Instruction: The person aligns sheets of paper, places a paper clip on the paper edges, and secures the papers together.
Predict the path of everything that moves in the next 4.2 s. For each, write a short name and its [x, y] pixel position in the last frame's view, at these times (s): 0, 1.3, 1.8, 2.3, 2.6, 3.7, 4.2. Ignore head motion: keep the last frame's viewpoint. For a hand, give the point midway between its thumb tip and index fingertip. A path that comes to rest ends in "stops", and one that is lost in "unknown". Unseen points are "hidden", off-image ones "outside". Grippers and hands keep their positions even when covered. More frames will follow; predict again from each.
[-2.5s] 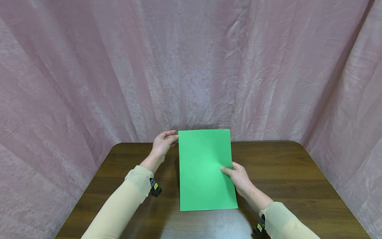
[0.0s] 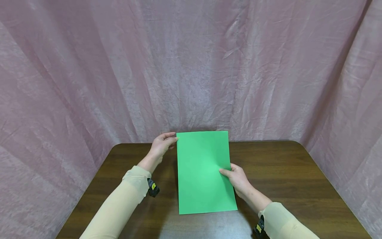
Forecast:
left hand: [175, 135] [175, 137] [175, 137] [174, 138] [174, 136] [167, 151] [176, 164]

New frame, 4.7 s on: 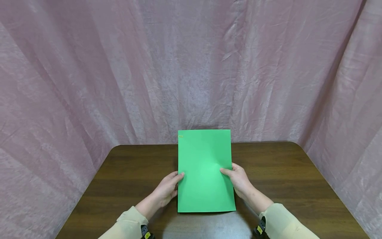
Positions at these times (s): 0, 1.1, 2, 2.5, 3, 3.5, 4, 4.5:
yellow paper clip: hidden [179, 137] [176, 135] [178, 136] [181, 139] [183, 143] [185, 144] [186, 146]

